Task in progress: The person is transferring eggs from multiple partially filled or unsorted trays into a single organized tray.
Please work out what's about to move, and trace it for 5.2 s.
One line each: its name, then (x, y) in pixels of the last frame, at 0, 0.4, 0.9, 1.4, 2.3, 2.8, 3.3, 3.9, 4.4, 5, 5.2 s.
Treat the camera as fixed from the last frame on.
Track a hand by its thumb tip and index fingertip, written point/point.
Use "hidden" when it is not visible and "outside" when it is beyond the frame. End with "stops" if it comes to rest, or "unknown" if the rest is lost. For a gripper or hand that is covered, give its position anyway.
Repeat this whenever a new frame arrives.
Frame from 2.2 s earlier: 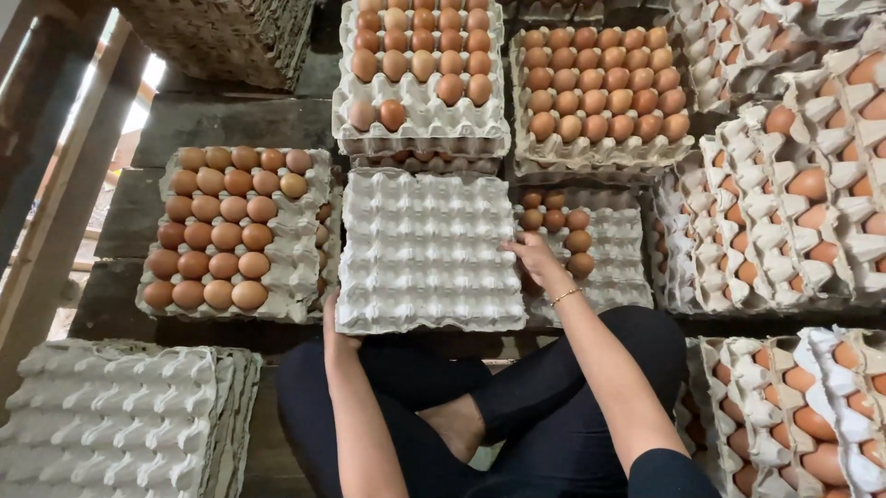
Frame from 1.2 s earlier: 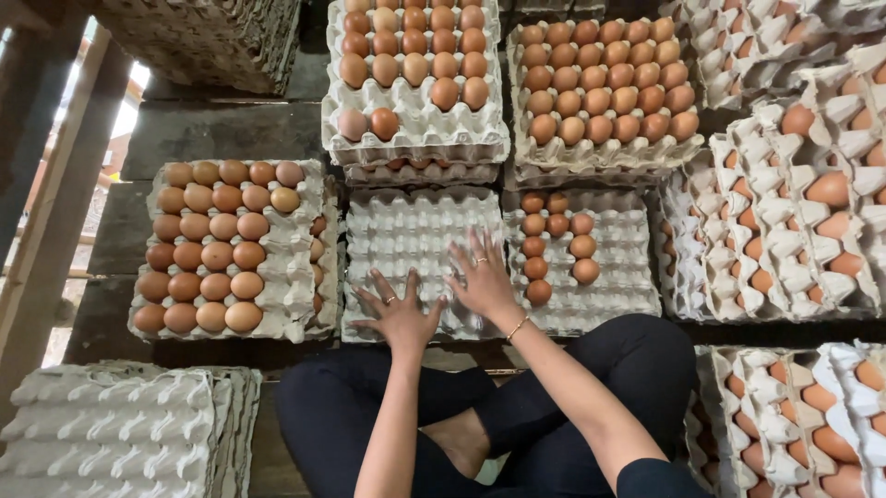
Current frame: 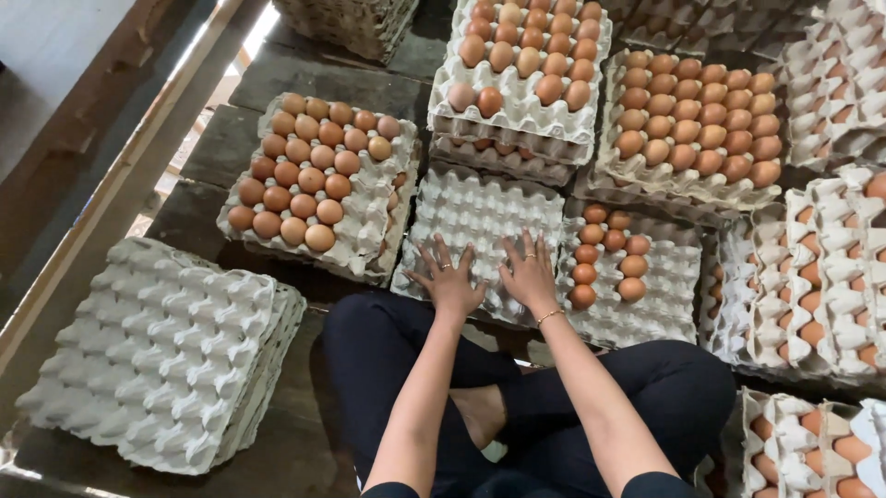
brown egg: (312, 180) (312, 180) (296, 179) (282, 175) (532, 283) (673, 239) (642, 226) stops
left hand: (482, 285)/(469, 248) (473, 265)/(457, 252) (320, 176)/(311, 174) (321, 192)/(300, 178) (523, 277)/(513, 278) (479, 297)/(459, 263) (476, 305)/(459, 266) stops
right hand: (499, 266)/(504, 240) (500, 265)/(504, 241) (503, 268)/(504, 242) (499, 271)/(503, 245) (509, 294)/(519, 259) (664, 236)/(671, 229) (633, 232)/(643, 216) (631, 229)/(643, 215) (631, 187)/(634, 194) (539, 76)/(553, 68) (550, 69)/(558, 63)

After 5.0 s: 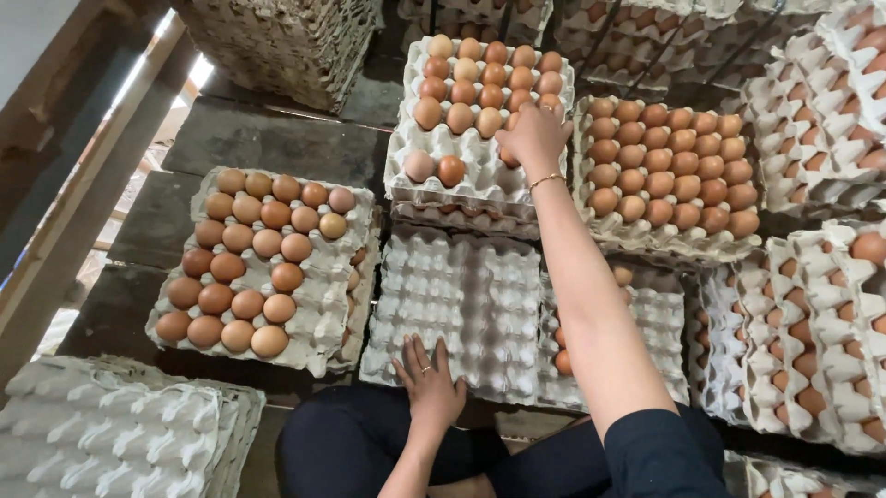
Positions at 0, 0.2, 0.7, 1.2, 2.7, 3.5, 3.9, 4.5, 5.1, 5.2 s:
light brown egg: (515, 123) (517, 123) (587, 178) (659, 290) hidden (641, 280) stops
brown egg: (428, 113) (428, 113) (428, 113) (428, 113) (428, 113) (425, 117) (477, 142) (658, 305) (637, 299) (637, 298)
right hand: (505, 136)/(519, 127) (516, 128)/(523, 122) (597, 186)/(590, 160) (650, 290)/(660, 273) (608, 241)/(613, 237) (431, 129)/(425, 102) (473, 163)/(489, 122) (658, 302)/(666, 284) (629, 309)/(644, 290) (629, 309)/(643, 289)

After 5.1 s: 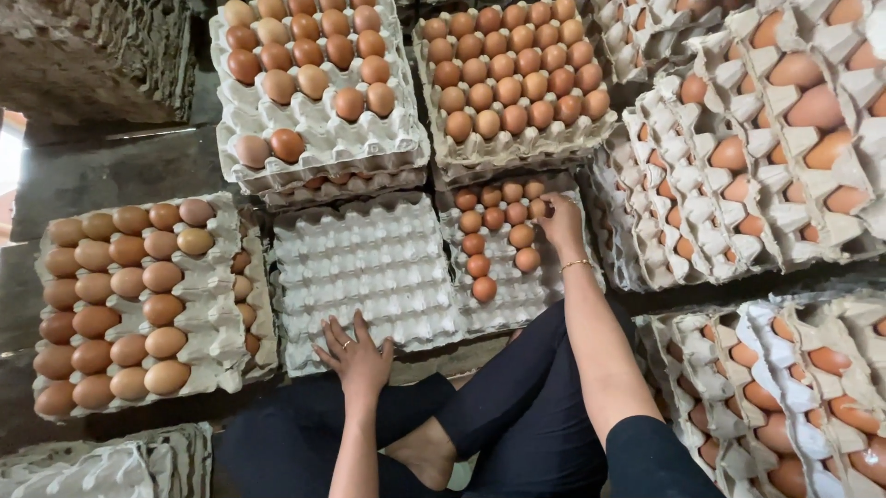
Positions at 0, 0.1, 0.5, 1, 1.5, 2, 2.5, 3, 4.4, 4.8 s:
pale cream egg: (273, 32) (273, 32) (273, 32) (273, 32) (273, 32) (269, 38) (267, 19) (446, 199) (543, 227) (544, 228)
left hand: (389, 340)/(354, 313) (388, 340)/(354, 313) (389, 339)/(355, 312) (392, 339)/(358, 312) (387, 327)/(362, 319) (389, 324)/(359, 317) (389, 323)/(363, 319) (386, 320)/(362, 316) stops
right hand: (535, 220)/(541, 198) (534, 221)/(541, 198) (534, 219)/(539, 198) (534, 211)/(538, 194) (435, 80)/(431, 72) (270, 41)/(278, 32) (276, 23)/(275, 10) (445, 208)/(438, 187) (543, 234)/(539, 222) (564, 227)/(561, 204)

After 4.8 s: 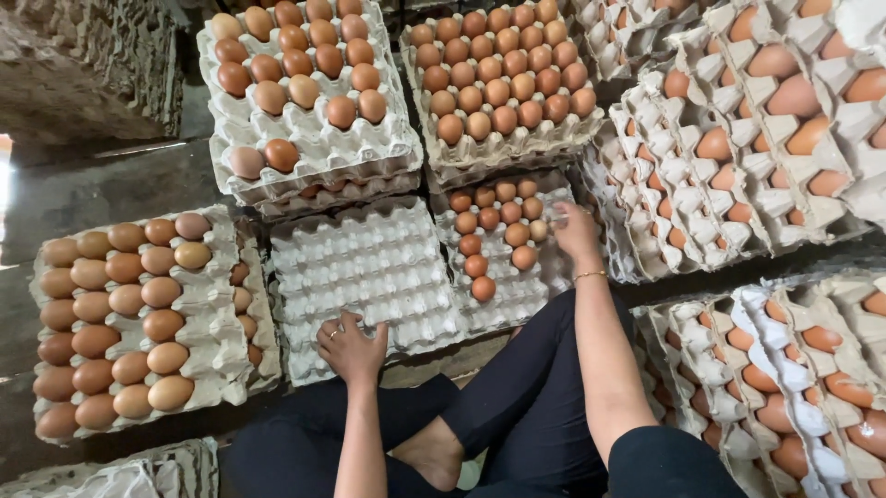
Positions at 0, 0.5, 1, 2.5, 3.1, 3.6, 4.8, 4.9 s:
pale cream egg: (539, 230) (539, 226) (554, 205) stops
brown egg: (267, 69) (267, 69) (267, 69) (255, 77) (250, 55) (446, 165) (559, 226) (558, 225)
right hand: (558, 227)/(555, 205) (539, 236)/(542, 217) (551, 215)/(554, 197) (246, 77)/(256, 64) (254, 51)/(249, 36) (439, 154)/(443, 146) (554, 238)/(561, 216) (554, 237)/(561, 217)

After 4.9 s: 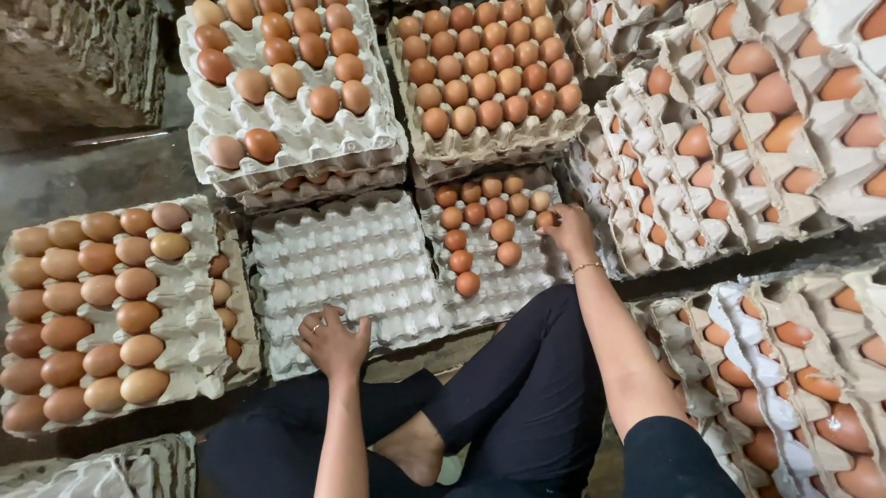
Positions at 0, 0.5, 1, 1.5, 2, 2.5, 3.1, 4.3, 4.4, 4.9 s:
reddish brown egg: (278, 53) (278, 53) (278, 53) (281, 58) (294, 38) (517, 176) (544, 176) (537, 178) stops
right hand: (541, 232)/(548, 211) (543, 222)/(560, 202) (376, 87)/(382, 79) (274, 56)/(279, 52) (305, 37)/(303, 20) (504, 180)/(509, 162) (535, 184)/(543, 164) (526, 113)/(529, 112) (480, 89)/(482, 84) (342, 56)/(340, 48)

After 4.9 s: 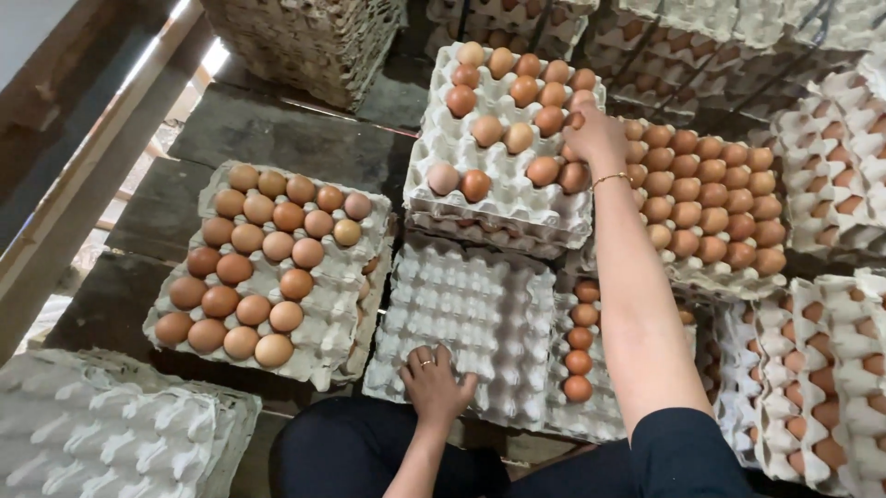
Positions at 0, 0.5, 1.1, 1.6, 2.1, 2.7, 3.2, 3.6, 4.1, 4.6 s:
brown egg: (577, 120) (629, 124) (696, 343) (675, 382) (665, 382) (672, 386) stops
pinkish brown egg: (307, 252) (307, 252) (307, 252) (307, 252) (307, 252) (307, 252) (307, 252) (307, 252) (304, 250) (449, 309)
right hand: (574, 131)/(575, 124) (644, 129)/(640, 105) (711, 307)/(687, 317) (660, 387)/(680, 372) (650, 389)/(670, 374) (663, 386)/(686, 378) (522, 260)/(536, 231) (342, 261)/(322, 243) (318, 262)/(296, 242) (434, 324)/(443, 288)

